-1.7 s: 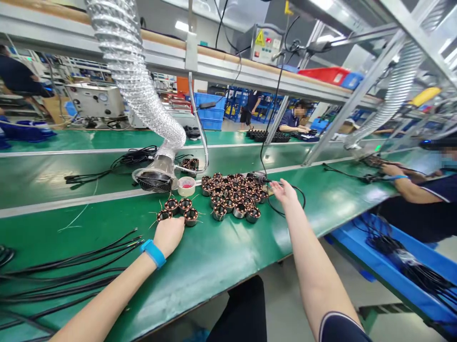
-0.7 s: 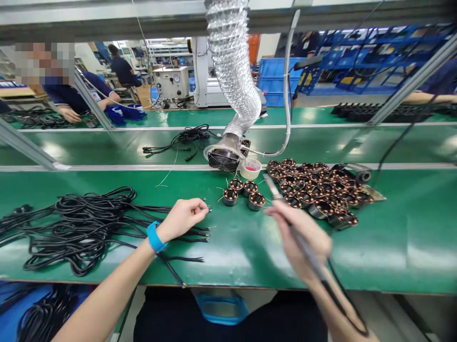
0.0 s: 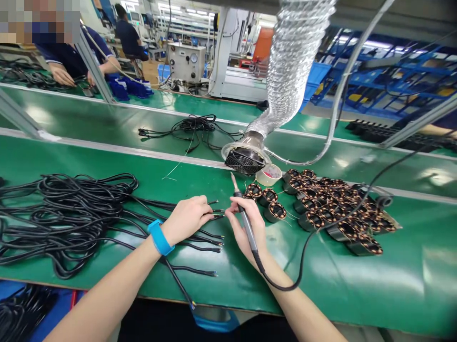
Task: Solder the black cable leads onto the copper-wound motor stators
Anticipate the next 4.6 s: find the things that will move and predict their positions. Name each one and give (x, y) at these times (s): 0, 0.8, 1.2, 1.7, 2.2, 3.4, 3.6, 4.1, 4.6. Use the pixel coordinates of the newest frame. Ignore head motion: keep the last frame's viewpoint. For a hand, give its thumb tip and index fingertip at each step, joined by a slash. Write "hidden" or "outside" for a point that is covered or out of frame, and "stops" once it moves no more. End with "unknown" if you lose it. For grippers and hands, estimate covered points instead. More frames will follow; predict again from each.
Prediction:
grey soldering iron: (246, 221) (247, 219) (247, 219) (247, 220) (247, 217) (235, 220) (249, 218) (253, 218) (256, 222)
thin silver solder wire: (181, 160) (181, 160) (181, 160) (181, 160) (181, 160) (181, 160) (181, 160) (185, 158) (210, 157)
left hand: (214, 215)/(211, 218) (211, 212)/(209, 215) (210, 212)/(209, 216) (211, 213)/(209, 216) (210, 217)/(209, 220) (215, 216)/(217, 220) (210, 207)/(210, 209) (192, 187)/(190, 193) (241, 205)/(233, 209)
right hand: (232, 211)/(230, 199) (231, 208)/(232, 196) (231, 208)/(233, 196) (230, 208)/(232, 196) (229, 210)/(232, 195) (227, 214)/(223, 199) (244, 210)/(239, 196) (251, 216)/(241, 201) (246, 217)/(249, 201)

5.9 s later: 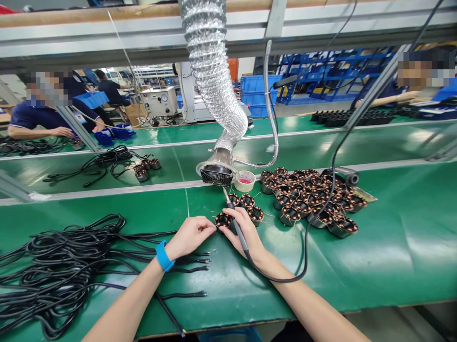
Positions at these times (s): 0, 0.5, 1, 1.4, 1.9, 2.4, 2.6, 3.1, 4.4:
grey soldering iron: (237, 226) (236, 226) (220, 223) (206, 219) (201, 218) (200, 222) (199, 223) (221, 217) (221, 210)
copper-wound motor stator: (223, 221) (221, 221) (207, 218) (193, 217) (191, 217) (193, 219) stops
black cable with stripped leads: hidden (190, 223) (187, 222) (182, 218) (180, 221) (183, 221) (182, 219) (183, 213) (183, 212)
thin silver solder wire: (186, 190) (163, 187) (159, 182) (158, 178) (153, 181) (159, 182) (155, 181) (162, 176) (161, 177)
left hand: (217, 230)/(216, 234) (196, 219)/(193, 221) (188, 227)/(190, 223) (185, 218)/(188, 220) (186, 218)/(184, 222) (187, 217)/(187, 225) (187, 214)/(186, 221) (186, 209)/(185, 214) (186, 208)/(185, 213)
right hand: (224, 227)/(223, 211) (223, 226)/(222, 211) (209, 222)/(204, 207) (192, 217)/(191, 201) (187, 216)/(187, 201) (193, 216)/(185, 206) (193, 214)/(184, 205) (206, 210)/(199, 211) (208, 202)/(203, 206)

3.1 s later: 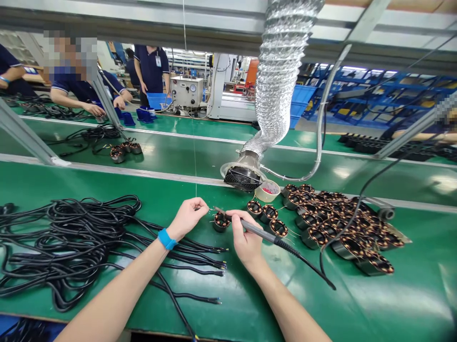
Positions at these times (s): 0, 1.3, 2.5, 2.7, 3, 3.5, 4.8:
grey soldering iron: (251, 227) (251, 219) (253, 220) (253, 220) (253, 221) (226, 221) (224, 223)
left hand: (209, 208)/(207, 213) (209, 207)/(207, 212) (209, 207)/(207, 212) (209, 207)/(207, 212) (210, 207)/(207, 212) (213, 211)/(210, 218) (212, 219)/(209, 223)
right hand: (235, 215)/(227, 214) (239, 207)/(230, 210) (241, 208)/(232, 209) (241, 208)/(232, 209) (237, 209)/(229, 208) (219, 214)/(213, 199) (217, 216)/(209, 202)

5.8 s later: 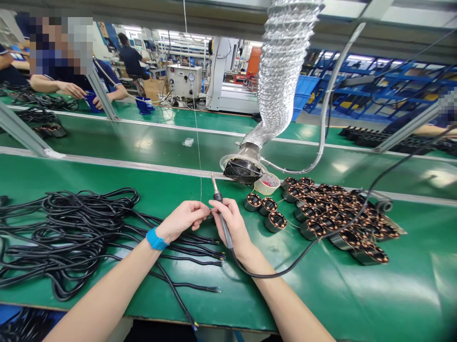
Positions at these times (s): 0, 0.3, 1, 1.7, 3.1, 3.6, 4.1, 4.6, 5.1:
grey soldering iron: (223, 219) (232, 218) (254, 222) (257, 218) (221, 219) (224, 215) (226, 217) (227, 220) (228, 222)
left hand: (212, 211)/(208, 217) (213, 209)/(207, 215) (214, 207)/(208, 214) (214, 207)/(208, 214) (211, 214)/(212, 216) (203, 208)/(206, 209) (210, 210)/(210, 209) (215, 214)/(211, 220) (211, 210)/(208, 217)
right hand: (217, 213)/(209, 201) (223, 209)/(220, 197) (236, 212)/(227, 213) (244, 208)/(233, 209) (215, 211)/(207, 198) (216, 210)/(210, 196) (218, 209)/(214, 197) (218, 213)/(214, 201) (217, 219)/(215, 200)

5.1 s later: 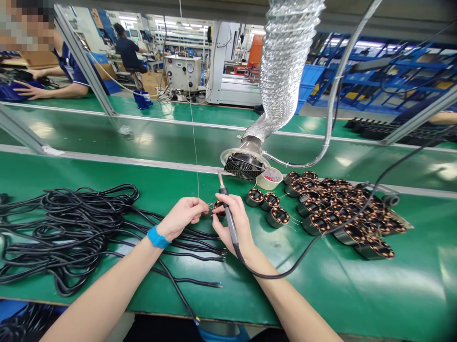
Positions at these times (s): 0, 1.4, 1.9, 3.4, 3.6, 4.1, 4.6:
grey soldering iron: (229, 218) (258, 222) (261, 222) (261, 226) (260, 226) (258, 226) (256, 227)
right hand: (217, 215)/(216, 196) (240, 210)/(229, 213) (243, 208)/(233, 211) (241, 209)/(232, 210) (241, 210)/(231, 211) stops

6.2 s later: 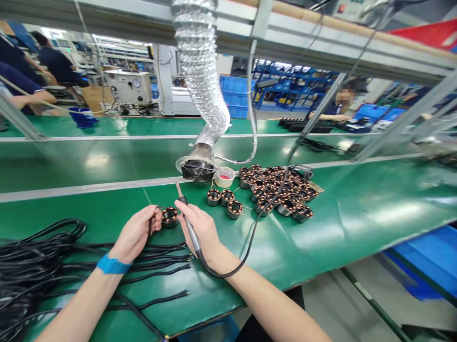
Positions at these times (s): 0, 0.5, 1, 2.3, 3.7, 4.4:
grey soldering iron: (190, 226) (229, 212) (221, 239) (199, 232) (201, 236) (202, 236)
copper-wound motor stator: (169, 218) (166, 207) stops
copper-wound motor stator: (234, 209) (231, 209) (210, 233) (185, 234) stops
black cable with stripped leads: (164, 249) (164, 249) hidden (162, 234) (164, 237) (165, 238)
thin silver solder wire: (146, 193) (134, 176) hidden (131, 180) (138, 184) (146, 184)
right hand: (183, 219)/(175, 203) (230, 213)/(224, 206) (216, 247)/(206, 241) (182, 249)/(185, 228) (188, 242)/(186, 229) (188, 242)/(187, 230)

